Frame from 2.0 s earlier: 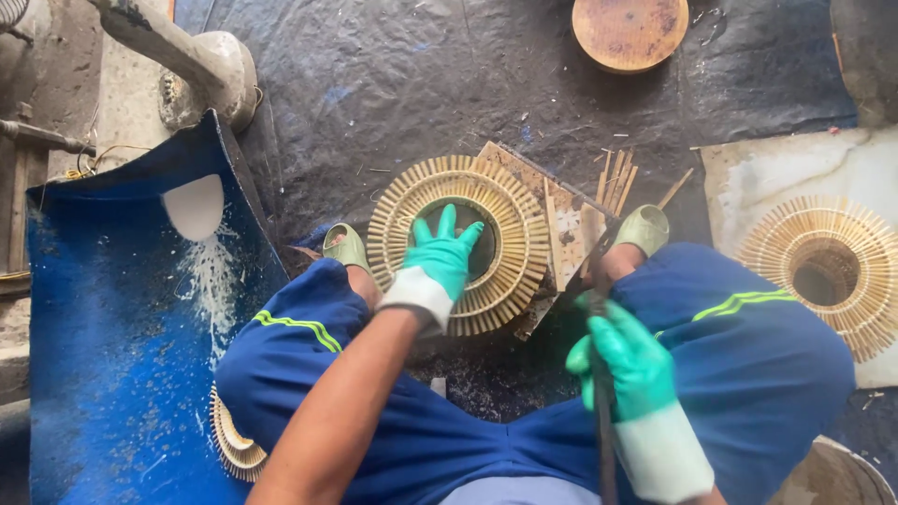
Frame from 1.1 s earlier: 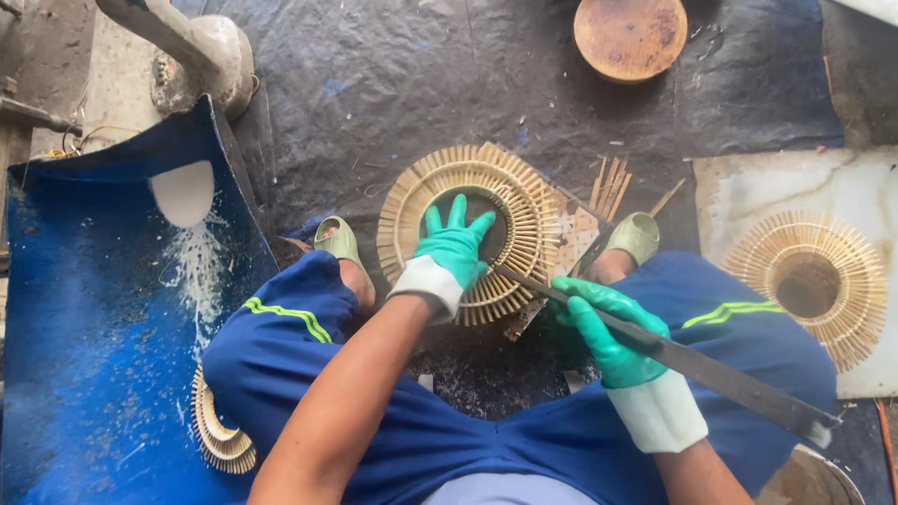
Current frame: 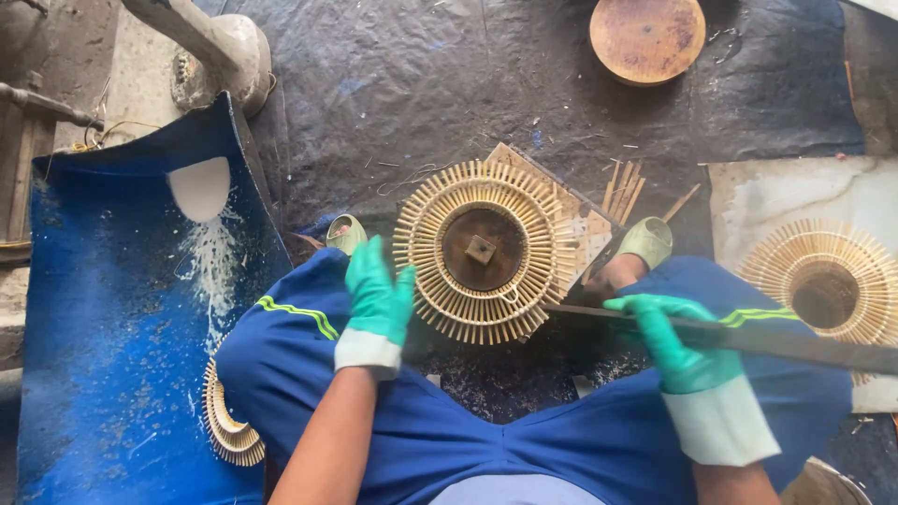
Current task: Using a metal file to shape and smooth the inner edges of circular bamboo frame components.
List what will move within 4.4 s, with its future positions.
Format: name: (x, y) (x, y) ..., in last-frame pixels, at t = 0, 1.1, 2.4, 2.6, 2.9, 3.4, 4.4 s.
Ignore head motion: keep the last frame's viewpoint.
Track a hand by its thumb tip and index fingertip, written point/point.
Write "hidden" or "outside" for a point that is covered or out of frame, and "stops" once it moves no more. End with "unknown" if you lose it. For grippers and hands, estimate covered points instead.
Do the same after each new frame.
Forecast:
circular bamboo spoked frame: (483, 251) (471, 263) (466, 246) (468, 250) (470, 211) (463, 244) (457, 243)
long dark metal file: (723, 335) (555, 237) stops
left hand: (415, 271)/(382, 238) (425, 279)/(412, 258) (474, 334)/(452, 276) (464, 340)/(475, 293) (409, 273)/(426, 237) (382, 254)/(379, 239) (482, 287)/(476, 202)
right hand: (636, 306)/(623, 302) (566, 213)/(579, 220) (576, 186)/(572, 192) (650, 203)/(642, 213) (635, 211)/(641, 197) (524, 232)/(531, 237) (517, 235)/(533, 239)

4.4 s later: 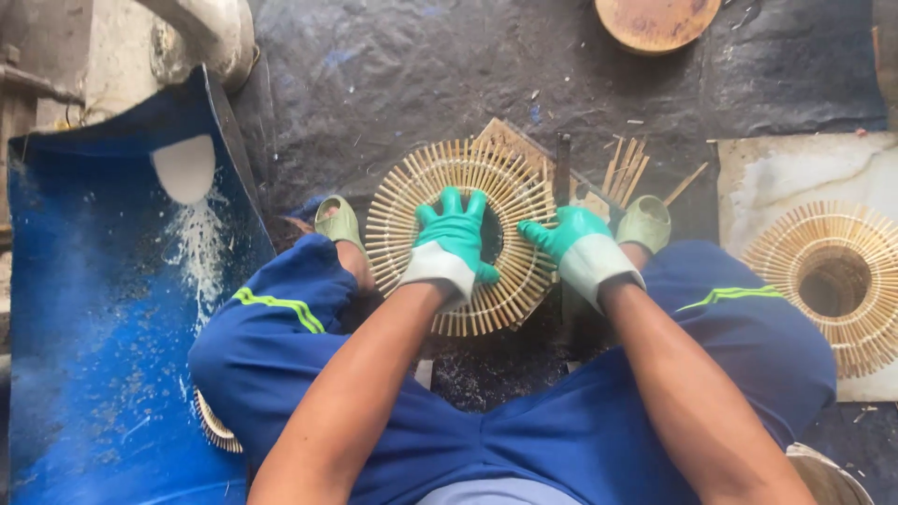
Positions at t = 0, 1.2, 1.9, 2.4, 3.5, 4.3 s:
long dark metal file: (563, 196) (651, 271) (592, 389) (593, 376) (595, 368) (593, 367)
right hand: (527, 227)/(543, 232) (657, 261)/(639, 250) (598, 330)/(574, 329) (597, 324)/(574, 324) (594, 319)/(572, 321) (595, 315)/(572, 319)

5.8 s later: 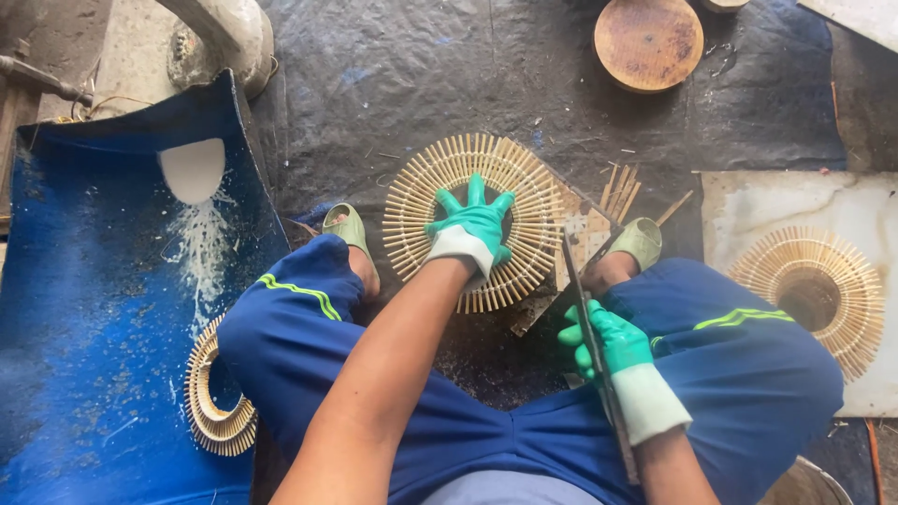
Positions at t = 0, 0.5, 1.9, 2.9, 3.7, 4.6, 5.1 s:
left hand: (507, 258)/(513, 192) (510, 256)/(518, 205) (511, 257)/(522, 204) (519, 254)/(524, 197) (518, 259)/(519, 191) (525, 252)/(529, 204) (522, 258)/(525, 198)

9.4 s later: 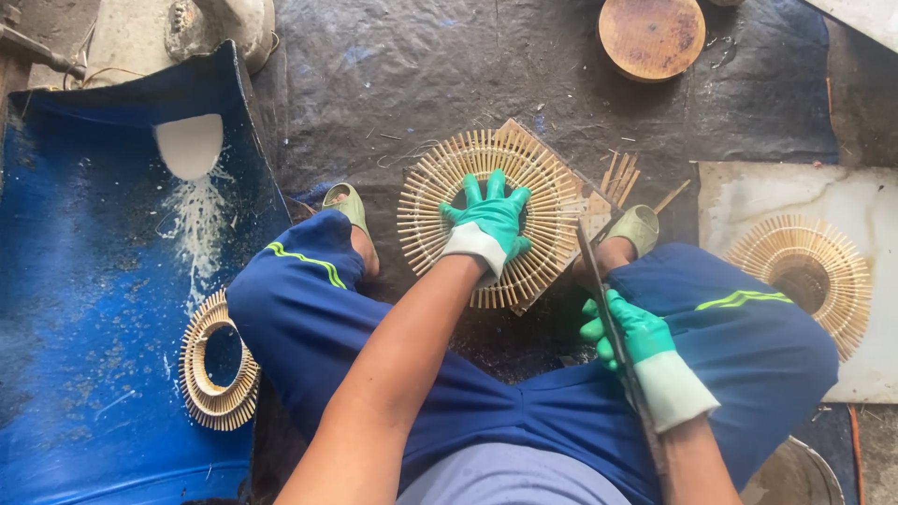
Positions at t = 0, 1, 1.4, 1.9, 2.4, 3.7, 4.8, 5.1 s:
long dark metal file: (619, 348) (618, 343) (619, 343) (613, 350) (609, 345) (615, 337) (608, 332) (615, 329)
left hand: (527, 249)/(526, 191) (524, 251)/(525, 188) (520, 256)/(521, 184) (523, 249)/(519, 182) (522, 248)/(521, 190) (517, 254)/(520, 185) (517, 253)/(507, 174) (514, 252)/(488, 170)

